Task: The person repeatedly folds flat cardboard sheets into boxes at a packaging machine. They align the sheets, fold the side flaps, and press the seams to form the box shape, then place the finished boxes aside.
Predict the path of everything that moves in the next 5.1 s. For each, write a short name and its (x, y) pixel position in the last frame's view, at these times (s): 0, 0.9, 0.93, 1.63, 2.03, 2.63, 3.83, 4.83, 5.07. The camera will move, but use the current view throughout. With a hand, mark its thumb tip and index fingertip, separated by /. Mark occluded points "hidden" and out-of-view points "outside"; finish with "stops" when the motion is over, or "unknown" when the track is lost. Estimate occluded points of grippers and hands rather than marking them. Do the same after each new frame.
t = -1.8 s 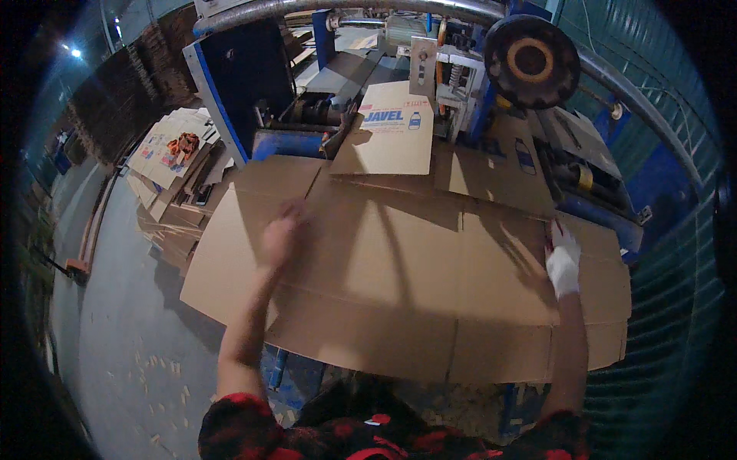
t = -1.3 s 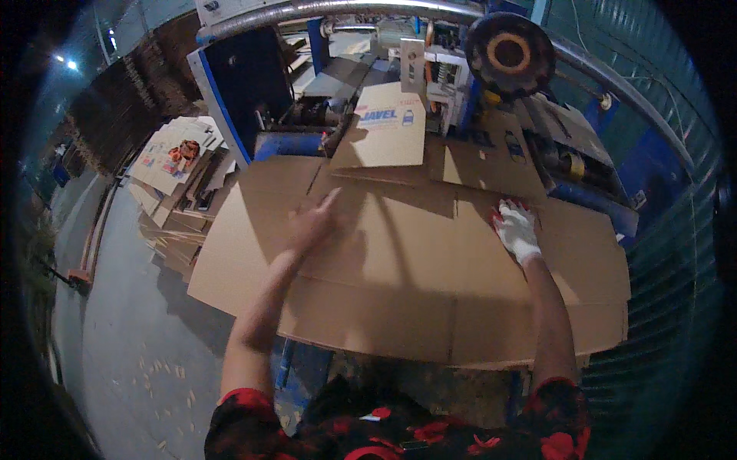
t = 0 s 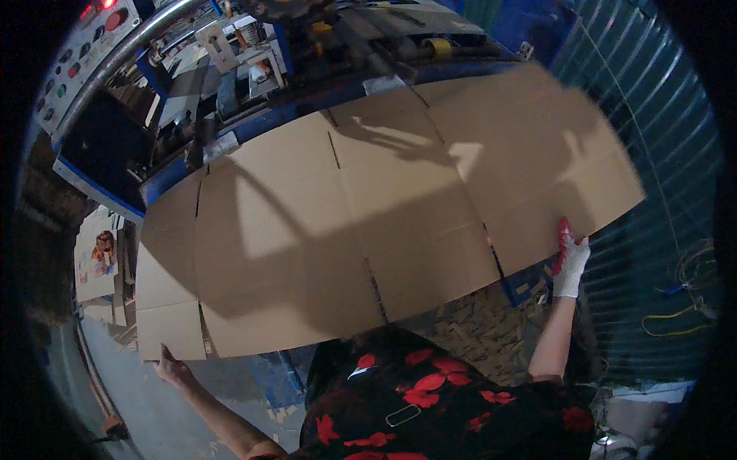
JAVEL printed cardboard sheet: (363, 219) (354, 217) (353, 220) (335, 221) (335, 225) (348, 209) hidden hidden hidden
JAVEL printed cardboard sheet: hidden (172, 282) (172, 282) (172, 282) (172, 282) (172, 282) (317, 209) (326, 201) (316, 145)
left hand: (160, 345)/(155, 341) (308, 328)/(311, 297) (306, 329)/(308, 298) (348, 295)/(310, 268) (352, 281)/(336, 261) (268, 321)/(253, 298) (171, 322)/(164, 332) (242, 305)/(239, 277) (235, 239)/(234, 207)
right hand: (560, 225)/(571, 216) (458, 256)/(453, 251) (459, 258)/(452, 251) (364, 244)/(348, 211) (362, 245)/(347, 211) (463, 281)/(450, 235) (451, 204)/(448, 181) (465, 235)/(443, 226) (432, 172)/(411, 162)

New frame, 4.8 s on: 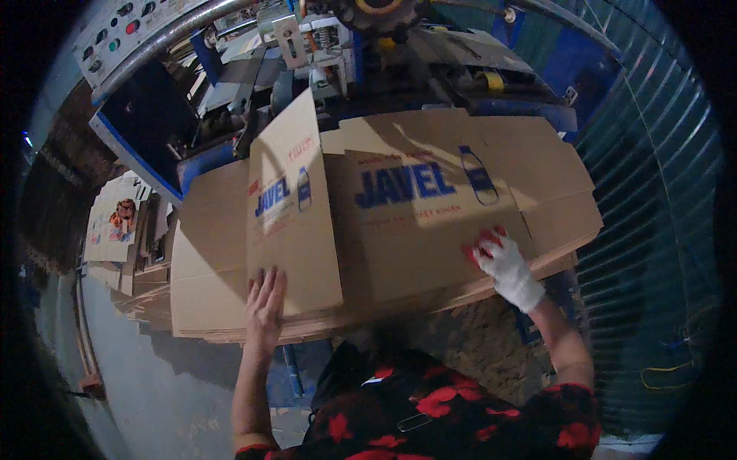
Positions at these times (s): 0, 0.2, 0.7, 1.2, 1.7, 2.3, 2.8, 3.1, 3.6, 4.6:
JAVEL printed cardboard sheet: (380, 213) (370, 157) (348, 89) hidden hidden hidden hidden hidden hidden hidden
JAVEL printed cardboard sheet: (211, 253) (211, 253) (211, 253) (385, 234) (400, 236) (385, 191) (371, 169) (349, 160) (331, 80) hidden
JAVEL printed cardboard sheet: hidden hidden hidden hidden hidden (392, 279) (392, 279) (392, 279) (392, 279) (399, 232)
left hand: (273, 295)/(276, 268) (274, 231)/(280, 201) (267, 193)/(249, 175) (191, 328)/(177, 336) (175, 320)/(168, 307) (264, 277)/(270, 250) (300, 279)/(300, 247) (289, 226)/(292, 199) (265, 196)/(258, 188) (162, 324)/(155, 309)
right hand: (492, 263)/(475, 252) (470, 201)/(452, 189) (452, 132)/(450, 114) (535, 264)/(546, 240) (576, 273)/(589, 255) (475, 270)/(455, 254) (485, 220)/(466, 209) (473, 201)/(450, 191) (453, 133)/(447, 114) (572, 261)/(580, 252)

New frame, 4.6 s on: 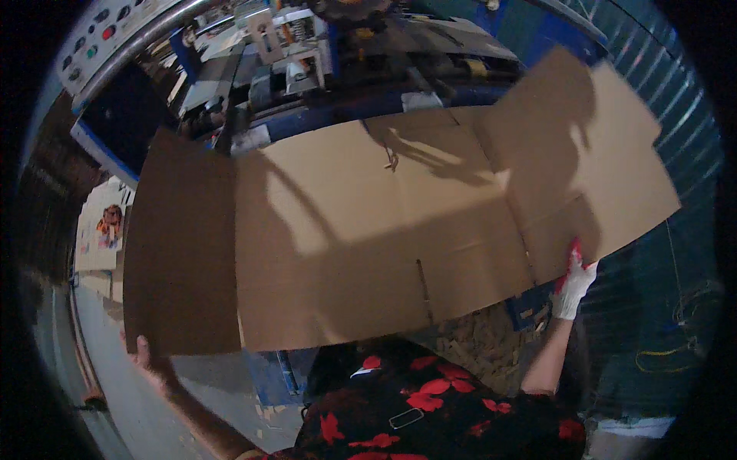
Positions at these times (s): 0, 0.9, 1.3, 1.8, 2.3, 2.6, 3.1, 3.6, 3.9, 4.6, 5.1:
JAVEL printed cardboard sheet: (374, 224) (348, 110) (311, 63) hidden hidden hidden hidden hidden hidden hidden hidden
JAVEL printed cardboard sheet: hidden (374, 227) (374, 227) (378, 238) (361, 247) (346, 218) (334, 116) (273, 65) hidden hidden hidden
JAVEL printed cardboard sheet: hidden hidden hidden hidden hidden (182, 265) (182, 265) (327, 206) (365, 237) (365, 226) (344, 154)
left hand: (147, 335)/(139, 320) (255, 171)/(259, 147) (202, 245)/(181, 237) (167, 330)/(156, 340) (167, 384)/(153, 353) (283, 325)/(289, 297) (280, 181)/(278, 149) (182, 282)/(166, 288) (172, 336)/(165, 345) (219, 330)/(204, 312) (258, 240)/(257, 212)
right hand: (565, 246)/(573, 236) (421, 128)/(405, 118) (452, 142)/(454, 123) (555, 249)/(569, 242) (532, 283)/(538, 265) (472, 270)/(462, 253) (426, 137)/(415, 127) (466, 181)/(462, 156) (507, 237)/(516, 211) (496, 287)/(490, 270) (451, 190)/(432, 178)

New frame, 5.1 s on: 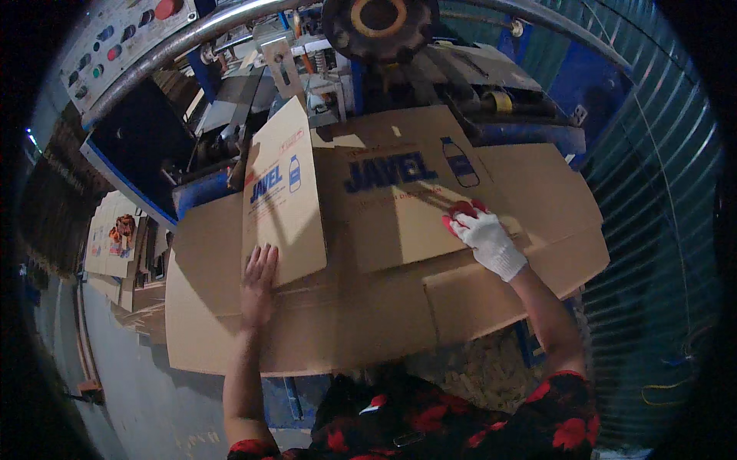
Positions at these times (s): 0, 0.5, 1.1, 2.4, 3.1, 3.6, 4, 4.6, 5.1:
JAVEL printed cardboard sheet: (366, 195) (337, 116) hidden hidden hidden hidden hidden hidden hidden
JAVEL printed cardboard sheet: (380, 310) (380, 310) (396, 272) (360, 284) (367, 222) (331, 121) hidden hidden hidden
JAVEL printed cardboard sheet: hidden hidden hidden (558, 233) (558, 233) (558, 233) (365, 301) (401, 311) (364, 304)
left hand: (275, 272)/(275, 245) (263, 224)/(254, 212) (184, 351)/(174, 359) (215, 371)/(192, 347) (279, 302)/(286, 273) (250, 244)/(236, 225) (183, 360)/(175, 365) (158, 351)/(136, 346) (246, 369)/(232, 352)
right hand: (471, 234)/(453, 221) (452, 157)/(447, 134) (559, 289)/(581, 281) (500, 316)/(491, 306) (476, 265)/(458, 243) (462, 178)/(457, 154) (516, 306)/(520, 280) (598, 323)/(616, 316) (492, 362)/(485, 348)

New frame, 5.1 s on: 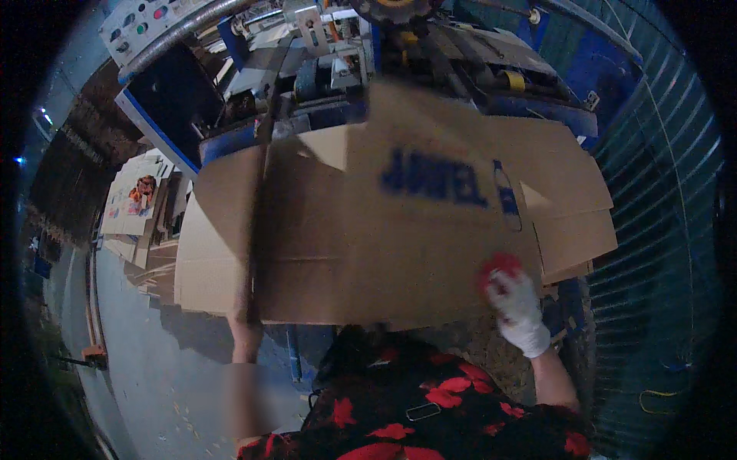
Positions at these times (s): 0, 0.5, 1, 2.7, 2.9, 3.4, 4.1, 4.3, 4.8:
JAVEL printed cardboard sheet: (386, 219) (390, 148) (361, 76) hidden hidden hidden hidden hidden hidden
JAVEL printed cardboard sheet: (562, 195) (562, 195) (562, 195) (387, 138) (366, 118) (315, 68) hidden hidden hidden
JAVEL printed cardboard sheet: hidden hidden hidden (388, 189) (388, 189) (316, 201) (408, 207) (387, 203) (382, 151)
left hand: (261, 301)/(250, 282) (284, 219)/(291, 191) (250, 205)/(241, 200) (298, 206)/(305, 174) (305, 168)/(310, 143) (202, 269)/(189, 275) (178, 295)/(170, 294) (165, 292)/(158, 279) (295, 231)/(300, 200)
right hand: (506, 303)/(499, 283) (463, 196)/(444, 184) (486, 156)/(485, 134) (475, 181)/(465, 173) (463, 145)/(455, 137) (524, 212)/(527, 190) (600, 260)/(615, 255) (560, 266)/(571, 246) (473, 200)/(456, 183)

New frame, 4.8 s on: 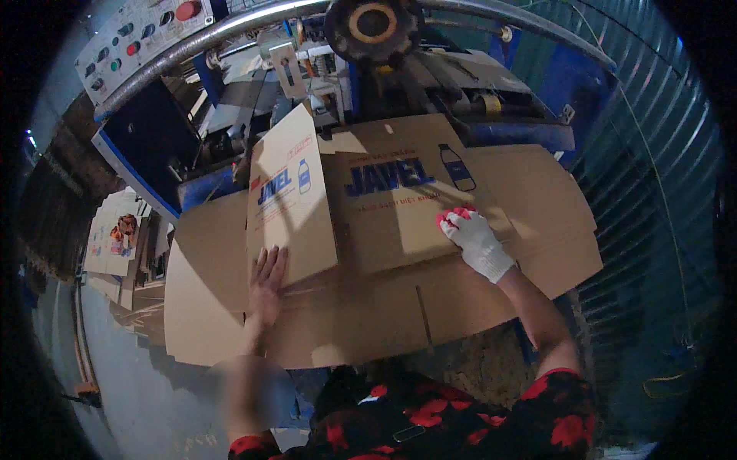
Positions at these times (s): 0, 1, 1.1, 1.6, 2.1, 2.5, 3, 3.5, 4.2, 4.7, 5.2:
JAVEL printed cardboard sheet: (366, 201) (274, 79) hidden hidden hidden hidden hidden hidden hidden hidden hidden
JAVEL printed cardboard sheet: (380, 310) (345, 288) (345, 290) (383, 291) (370, 260) (371, 240) (359, 185) (318, 150) (263, 109) hidden hidden
JAVEL printed cardboard sheet: hidden hidden hidden hidden (203, 287) (203, 287) (203, 287) (203, 287) (284, 303) (380, 266) (378, 266)
left hand: (280, 281)/(282, 249) (187, 338)/(170, 344) (188, 342)/(170, 347) (160, 381)/(147, 351) (288, 345)/(295, 323) (290, 332)/(292, 305) (264, 264)/(266, 239) (288, 191)/(283, 176) (200, 306)/(188, 310) (175, 350)/(163, 343) (220, 356)/(211, 336)
right hand: (459, 237)/(441, 221) (529, 274)/(543, 249) (563, 280)/(587, 268) (596, 295)/(602, 286) (476, 313)/(471, 307) (476, 295)/(465, 287) (445, 226)/(429, 219) (431, 150)/(429, 141) (516, 218)/(523, 196) (578, 305)/(584, 303) (502, 353)/(500, 336)

